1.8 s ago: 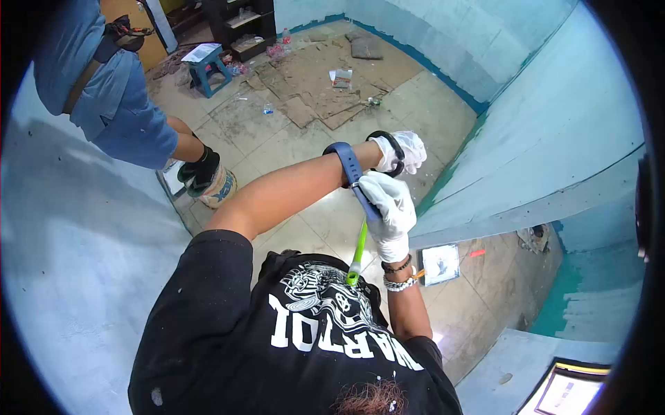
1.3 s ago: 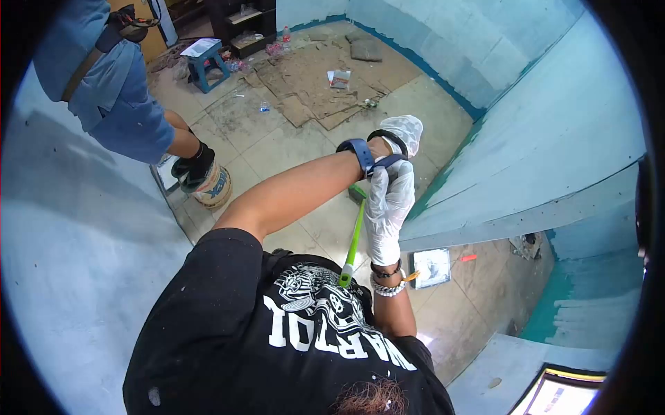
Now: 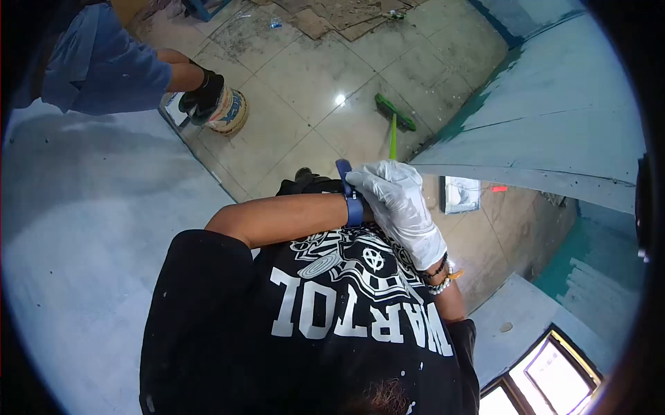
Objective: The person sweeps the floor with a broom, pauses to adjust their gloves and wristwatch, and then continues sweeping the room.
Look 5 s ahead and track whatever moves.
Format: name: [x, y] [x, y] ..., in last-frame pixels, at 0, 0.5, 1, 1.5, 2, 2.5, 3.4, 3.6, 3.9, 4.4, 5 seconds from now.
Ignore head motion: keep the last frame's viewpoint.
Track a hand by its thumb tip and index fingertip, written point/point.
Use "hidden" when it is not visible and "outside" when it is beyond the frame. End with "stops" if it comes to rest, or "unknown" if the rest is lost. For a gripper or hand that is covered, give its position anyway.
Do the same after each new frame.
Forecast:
left hand: [396, 201]/[391, 194] [397, 197]/[390, 192] [394, 196]/[386, 192] [395, 180]/[386, 178] [396, 114]/[386, 113] [397, 101]/[385, 97] [381, 69]/[396, 66] [347, 66]/[345, 65] outside outside [357, 6]/[355, 4]
right hand: [366, 186]/[361, 178] [367, 205]/[369, 200] [353, 199]/[335, 183] [366, 235]/[355, 195] [376, 131]/[364, 118] [371, 127]/[355, 108] [255, 166]/[267, 176] [241, 172]/[229, 159] [247, 171]/[219, 162] [225, 156]/[204, 150] [257, 104]/[236, 100]

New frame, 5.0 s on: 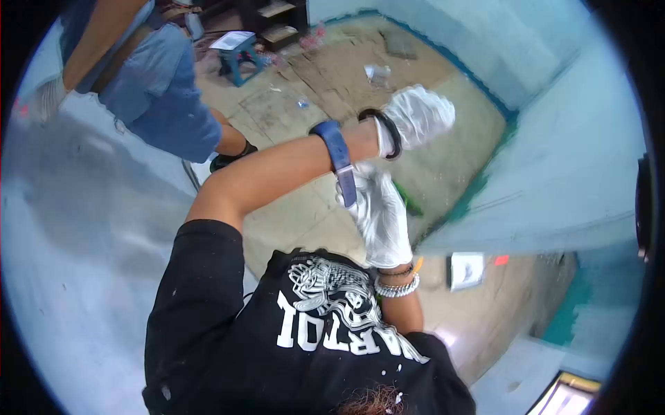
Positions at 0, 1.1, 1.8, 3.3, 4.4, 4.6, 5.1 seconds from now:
left hand: [434, 114]/[433, 112] [444, 192]/[446, 190] [484, 211]/[484, 209] [505, 202]/[510, 187] [545, 201]/[546, 187] [538, 190]/[540, 176] [508, 203]/[511, 188]
right hand: [381, 174]/[361, 168] [373, 236]/[371, 241] [441, 298]/[433, 281] [426, 331]/[411, 308] [424, 303]/[431, 283] [440, 301]/[437, 293] [442, 312]/[428, 298]

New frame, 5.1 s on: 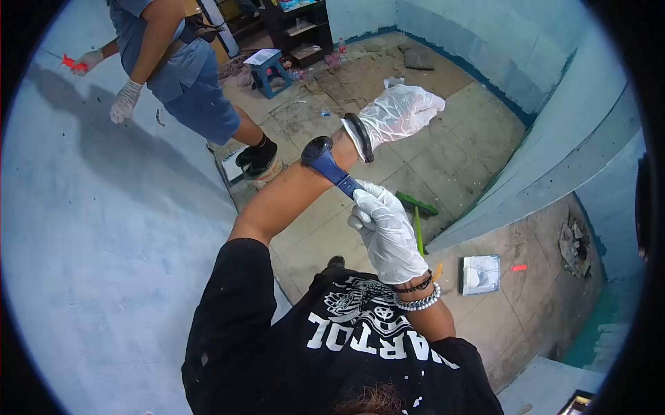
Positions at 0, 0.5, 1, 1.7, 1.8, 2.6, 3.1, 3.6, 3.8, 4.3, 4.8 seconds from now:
left hand: [435, 114]/[440, 106] [427, 111]/[435, 107] [432, 102]/[443, 100] [434, 91]/[450, 92] [437, 91]/[452, 92] [427, 128]/[440, 131] [418, 126]/[428, 126] [406, 95]/[420, 86] [378, 69]/[389, 54] [325, 41]/[321, 14] [332, 55]/[330, 30]
right hand: [360, 192]/[353, 184] [358, 194]/[350, 186] [364, 198]/[353, 187] [361, 199]/[356, 194] [364, 199]/[357, 195] [355, 209]/[345, 195] [357, 209]/[350, 199] [373, 197]/[380, 193] [352, 202]/[367, 194] [347, 202]/[351, 186] [345, 209]/[353, 197]

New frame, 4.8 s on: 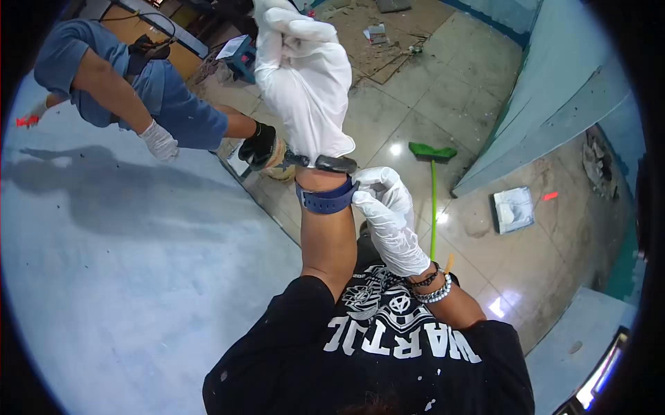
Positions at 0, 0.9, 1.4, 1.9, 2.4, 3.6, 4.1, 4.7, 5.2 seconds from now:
left hand: [271, 20]/outside [309, 3]/outside [308, 11]/outside [290, 7]/outside [348, 23]/[366, 9] [391, 34]/[417, 34] [415, 62]/[415, 66] [406, 78]/[407, 79] [427, 91]/[427, 94]
right hand: [355, 197]/[360, 179] [354, 182]/[359, 160] [350, 169]/[352, 154] [349, 167]/[346, 155] [337, 167]/[340, 149] [332, 167]/[330, 141] [333, 130]/[327, 120] [358, 129]/[341, 113] [362, 121]/[352, 114]

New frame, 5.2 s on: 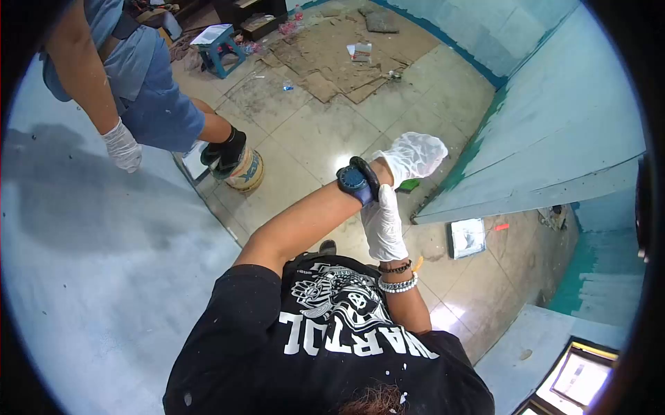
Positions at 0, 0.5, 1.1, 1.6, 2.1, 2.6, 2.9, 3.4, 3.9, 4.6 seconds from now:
left hand: [437, 156]/[434, 157] [419, 161]/[416, 156] unknown
right hand: [387, 186]/[367, 168] [388, 171]/[391, 161] [402, 53]/outside unknown

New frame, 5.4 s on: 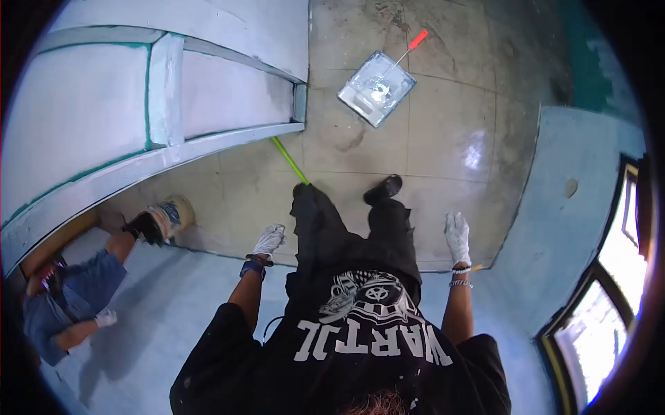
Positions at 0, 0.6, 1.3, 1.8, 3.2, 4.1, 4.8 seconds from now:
green broom: [288, 158] [288, 158] [308, 196] [294, 232] [222, 211] [176, 198] [172, 137]
left hand: [281, 227]/[285, 229] [328, 204]/[328, 206] [324, 217]/[319, 219] [349, 290]/[348, 291] [258, 264]/[268, 266] [183, 262]/[193, 269] [120, 210]/[133, 203]
right hand: [449, 216]/[446, 217] [438, 119]/[436, 119] [491, 174]/[494, 177] [446, 163]/[451, 163] [389, 177]/[397, 176] [177, 224]/[186, 227] [176, 135]/[180, 139]

